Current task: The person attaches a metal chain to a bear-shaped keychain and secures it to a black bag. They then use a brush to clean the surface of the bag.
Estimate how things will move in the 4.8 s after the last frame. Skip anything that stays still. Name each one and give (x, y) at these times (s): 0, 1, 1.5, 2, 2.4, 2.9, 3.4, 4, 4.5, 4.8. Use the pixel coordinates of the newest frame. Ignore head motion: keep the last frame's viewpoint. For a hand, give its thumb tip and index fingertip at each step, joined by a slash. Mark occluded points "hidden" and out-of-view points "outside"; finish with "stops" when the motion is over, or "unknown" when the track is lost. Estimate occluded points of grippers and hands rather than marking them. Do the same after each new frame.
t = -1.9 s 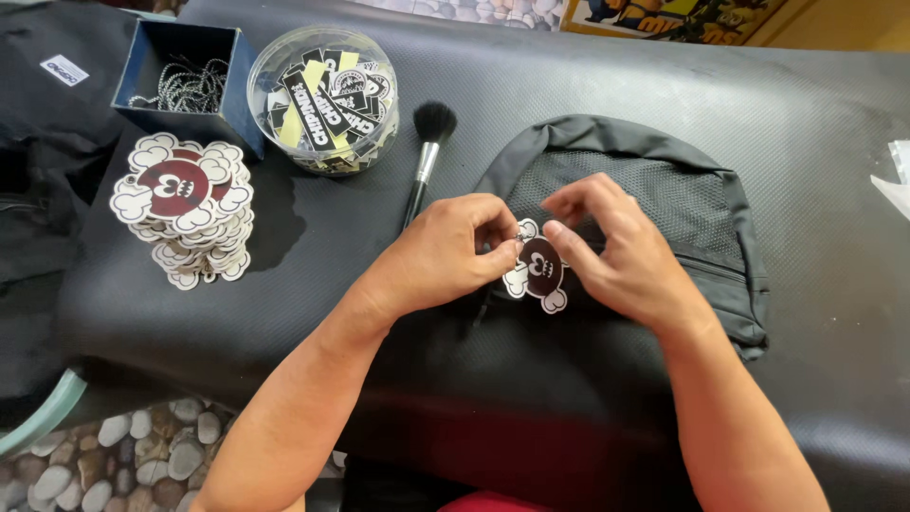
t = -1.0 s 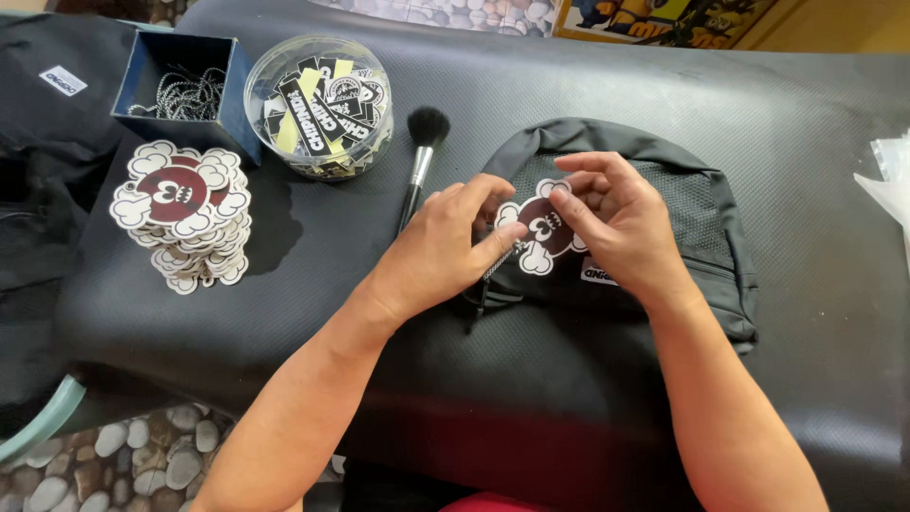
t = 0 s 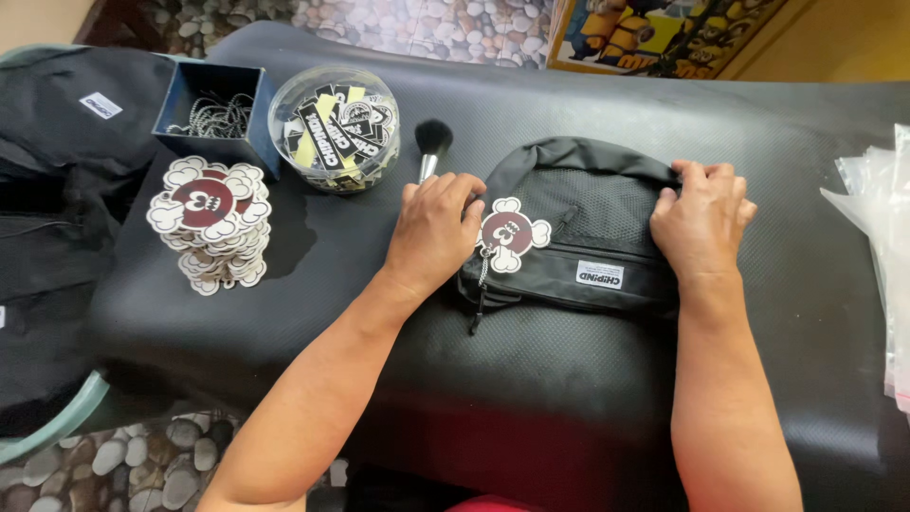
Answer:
black zippered bag: (583, 232) (630, 243) (607, 237) (605, 233) stops
black makeup brush: (428, 166) (542, 192) (705, 163) (641, 160) (673, 139) (668, 139) (667, 145) (618, 166) (689, 154) (650, 177)
left hand: (478, 207)/(480, 198) (523, 187)/(497, 169) (529, 190)/(506, 165) (514, 159)/(504, 169) (513, 160)/(505, 171) stops
right hand: (669, 194)/(676, 170) (524, 240)/(502, 223) (713, 159)/(699, 167) (631, 167)/(632, 167) (693, 145)/(693, 149) (670, 152)/(671, 156) (666, 161)/(663, 163) (595, 186)/(588, 185) (688, 156)/(682, 168) (651, 173)/(642, 192)

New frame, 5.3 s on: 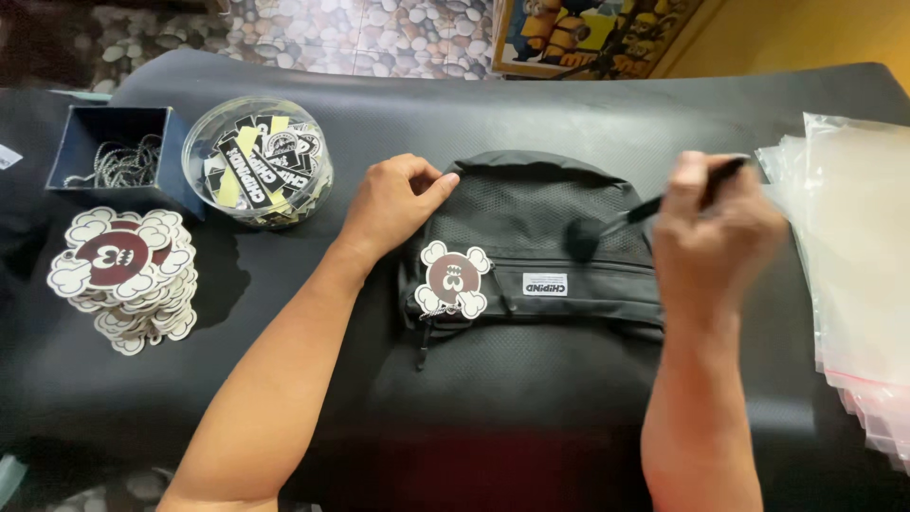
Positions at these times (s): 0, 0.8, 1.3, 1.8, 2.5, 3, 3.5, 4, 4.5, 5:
black zippered bag: (545, 243) (539, 240) (539, 241) (539, 245) (539, 239) (543, 239) (542, 238) (543, 240) (662, 235) (586, 205)
skull-and-crossbones tag with chain: (452, 280) (452, 280) (452, 280) (452, 280) (452, 280) (452, 280) (452, 280) (458, 290) (498, 307) (455, 317)
black makeup brush: (651, 208) (566, 235) (641, 240) (670, 276) (540, 203) (616, 275) (797, 298) (707, 285) (781, 329) (771, 226)
left hand: (454, 180)/(439, 193) (456, 183)/(444, 170) (456, 195)/(446, 181) (456, 193)/(445, 184) (431, 152)/(429, 173) (459, 209)/(446, 182) (458, 208)/(443, 181) (457, 259)/(445, 252) (527, 352)/(495, 297) (504, 255)/(520, 252)
right hand: (699, 157)/(693, 179) (586, 245)/(583, 231) (677, 228)/(671, 237) (711, 276)/(695, 276) (569, 188)/(566, 188) (667, 248)/(650, 257) (891, 245)/(861, 255) (663, 284)/(686, 303) (818, 234)/(851, 262) outside/(794, 160)

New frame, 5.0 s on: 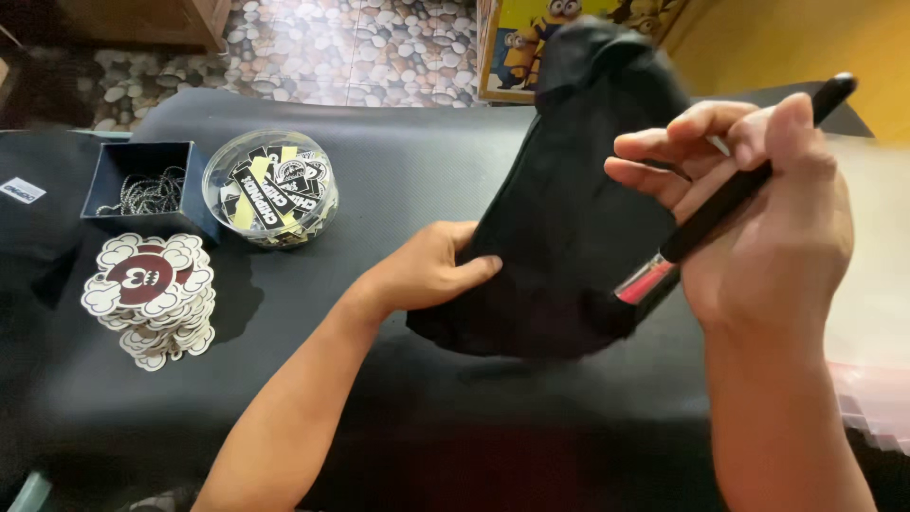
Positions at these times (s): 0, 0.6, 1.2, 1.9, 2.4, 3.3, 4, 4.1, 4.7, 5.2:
black zippered bag: (569, 213) (524, 279) (523, 286) (524, 285) (522, 282) (515, 288) stops
skull-and-crossbones tag with chain: (456, 311) (419, 331) stops
black makeup brush: (711, 216) (557, 318) (580, 163) (597, 239) (537, 314) (626, 221) (557, 163) (534, 162) (566, 152) (608, 306)
left hand: (498, 261)/(513, 258) (473, 264)/(459, 264) (461, 275)/(448, 288) (460, 269)/(444, 279) (454, 266)/(442, 273) (439, 279)/(424, 288) (444, 272)/(420, 287) stops
right hand: (798, 111)/(724, 164) (577, 277)/(559, 296) (615, 155)/(595, 158) (618, 226)/(615, 242) (583, 301)/(558, 300) (648, 225)/(641, 219) (575, 138)/(573, 155) (547, 149)/(546, 160) (577, 154)/(573, 150) (640, 249)/(622, 283)

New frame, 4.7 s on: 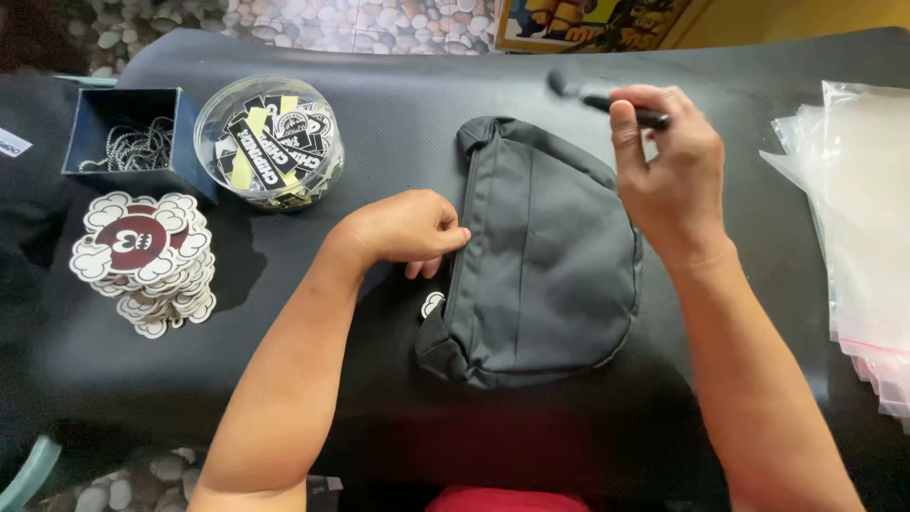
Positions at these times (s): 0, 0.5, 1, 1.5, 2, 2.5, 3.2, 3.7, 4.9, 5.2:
black makeup brush: (606, 104) (643, 282) (550, 350) (705, 267) (574, 230) (566, 173) (626, 235) (672, 280) (611, 287) (715, 301)
right hand: (620, 106)/(614, 101) (687, 219)/(660, 257) (599, 335)/(568, 334) (774, 258)/(736, 263) (615, 225)/(595, 223) (609, 161)/(584, 157) (670, 204)/(649, 218) (742, 216)/(704, 246) (679, 223)/(647, 249) (678, 230)/(698, 255)

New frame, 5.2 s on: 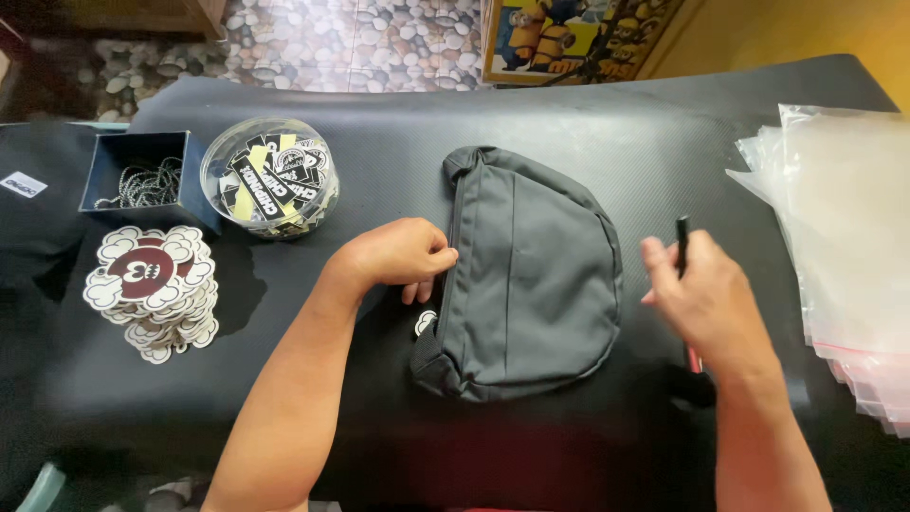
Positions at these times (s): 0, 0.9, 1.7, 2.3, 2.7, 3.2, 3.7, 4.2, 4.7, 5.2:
black zippered bag: (520, 277) (662, 274) (495, 301) stops
black makeup brush: (688, 313) (777, 217) (519, 290) (572, 179) (610, 186) (602, 256) (501, 293) (634, 217) (517, 236) (517, 307)
left hand: (447, 259)/(427, 278) (480, 221)/(468, 243) (428, 210)/(418, 234) (425, 222)/(405, 246) (421, 220)/(392, 243) (422, 220)/(393, 248) (421, 220)/(402, 249) (423, 221)/(400, 248) (416, 193)/(400, 251) (428, 205)/(402, 250)
right hand: (649, 247)/(670, 270) (709, 192)/(759, 198) (553, 248)/(525, 274) (617, 172)/(589, 169) (620, 190)/(615, 184) (623, 254)/(610, 250) (531, 272)/(511, 277) (658, 200)/(644, 214) (527, 249)/(512, 231) (546, 274)/(526, 290)

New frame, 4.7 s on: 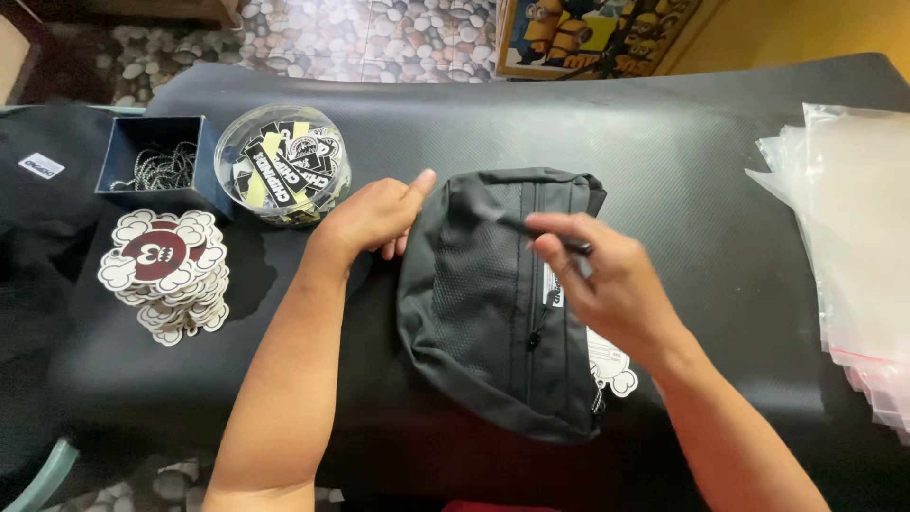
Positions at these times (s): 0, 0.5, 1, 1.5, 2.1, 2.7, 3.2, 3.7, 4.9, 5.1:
black zippered bag: (502, 297) (504, 298) (502, 296) (503, 300) (508, 303) (509, 304) (504, 299) (500, 297) (606, 218) (576, 201)
black makeup brush: (529, 229) (527, 301) (662, 175) (549, 272) (471, 210) (346, 229) (301, 236) stops
left hand: (428, 182)/(411, 241) (440, 195)/(412, 240) (452, 222)/(402, 233) (440, 200)/(411, 229) (490, 197)/(460, 194) (484, 217)/(456, 202) (441, 156)/(444, 168) (469, 195)/(463, 164) (497, 232)/(494, 234) (481, 185)/(489, 165)
right hand: (541, 241)/(526, 223) (559, 268)/(538, 283) (682, 194)/(676, 175) (594, 249)/(565, 260) (512, 259)/(494, 231) (396, 191)/(384, 169) (600, 230)/(611, 220) (572, 239)/(595, 218) (702, 190)/(712, 179) (662, 211)/(663, 207)

